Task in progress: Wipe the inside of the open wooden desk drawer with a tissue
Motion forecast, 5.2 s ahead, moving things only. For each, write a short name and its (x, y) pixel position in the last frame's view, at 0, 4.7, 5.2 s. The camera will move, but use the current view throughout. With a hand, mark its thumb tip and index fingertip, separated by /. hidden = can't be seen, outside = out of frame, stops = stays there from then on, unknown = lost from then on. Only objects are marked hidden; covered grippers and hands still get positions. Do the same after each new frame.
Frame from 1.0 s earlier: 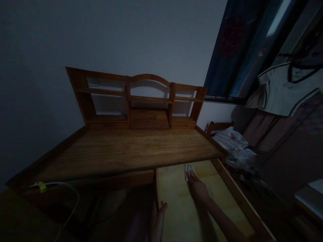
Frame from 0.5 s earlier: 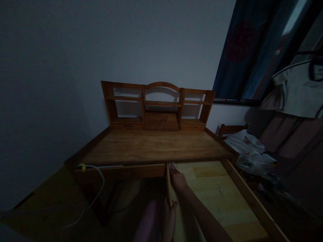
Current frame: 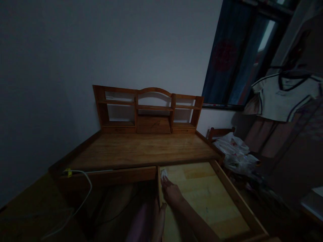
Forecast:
right hand: (167, 191)/(161, 179) (168, 172)/(166, 170) (163, 176)/(160, 172)

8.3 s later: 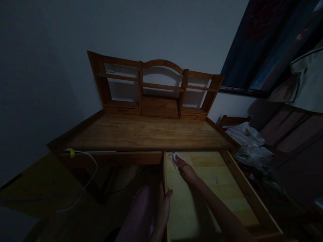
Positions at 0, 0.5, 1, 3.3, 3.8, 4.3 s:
white tissue: (174, 159) (214, 157) (223, 175) (221, 176) (177, 161) (169, 165)
right hand: (183, 170)/(173, 159) (217, 168)/(211, 156) (221, 183)/(220, 173) (221, 183)/(218, 179) (180, 173)/(175, 160) (172, 178)/(164, 170)

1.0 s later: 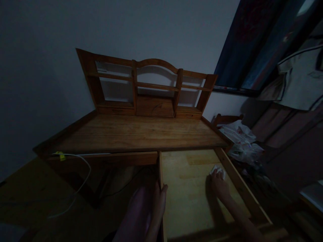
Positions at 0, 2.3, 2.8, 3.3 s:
white tissue: (218, 171) (215, 172) (173, 160) (165, 165)
right hand: (216, 180)/(215, 170) (216, 180)/(213, 175) (176, 172)/(171, 159) (168, 177)/(160, 169)

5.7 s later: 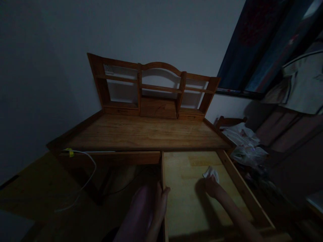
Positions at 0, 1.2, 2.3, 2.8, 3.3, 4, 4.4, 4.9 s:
white tissue: (211, 175) (169, 162) (171, 172) (183, 166) (201, 156) (221, 169) (183, 162) (168, 167)
right hand: (207, 187)/(205, 179) (168, 176)/(164, 165) (172, 186)/(170, 184) (184, 176)/(181, 169) (205, 163)/(199, 156) (216, 174)/(213, 172) (184, 167)/(182, 161) (168, 170)/(165, 169)

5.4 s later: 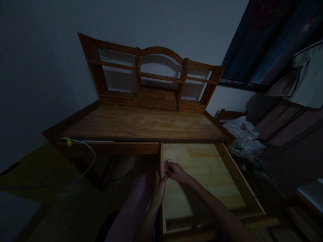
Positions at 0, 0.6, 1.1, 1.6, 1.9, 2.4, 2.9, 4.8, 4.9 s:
white tissue: (167, 165) (196, 154) (218, 159) (196, 167) (175, 161) (166, 165) (167, 171) (168, 160) (167, 165)
right hand: (168, 173)/(165, 171) (196, 155)/(196, 155) (217, 164)/(216, 160) (196, 172)/(195, 170) (176, 163)/(175, 161) (167, 170)/(165, 169) (167, 179)/(165, 175) (177, 177)/(167, 162) (173, 179)/(163, 164)

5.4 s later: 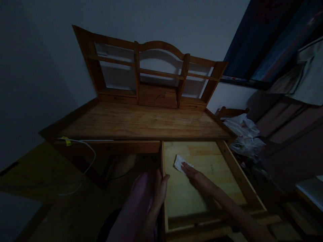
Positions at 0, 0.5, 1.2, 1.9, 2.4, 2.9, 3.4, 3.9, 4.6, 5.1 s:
white tissue: (181, 163) (221, 157) (194, 157) (169, 170) (212, 153) (223, 169) (186, 160) (170, 164) (189, 170) (179, 174)
right hand: (195, 180)/(182, 167) (229, 173)/(221, 161) (197, 172)/(192, 157) (179, 187)/(166, 178) (219, 171)/(211, 156) (218, 182)/(214, 167) (193, 177)/(185, 163) (175, 180)/(165, 169) (203, 185)/(191, 174) (194, 191)/(180, 179)

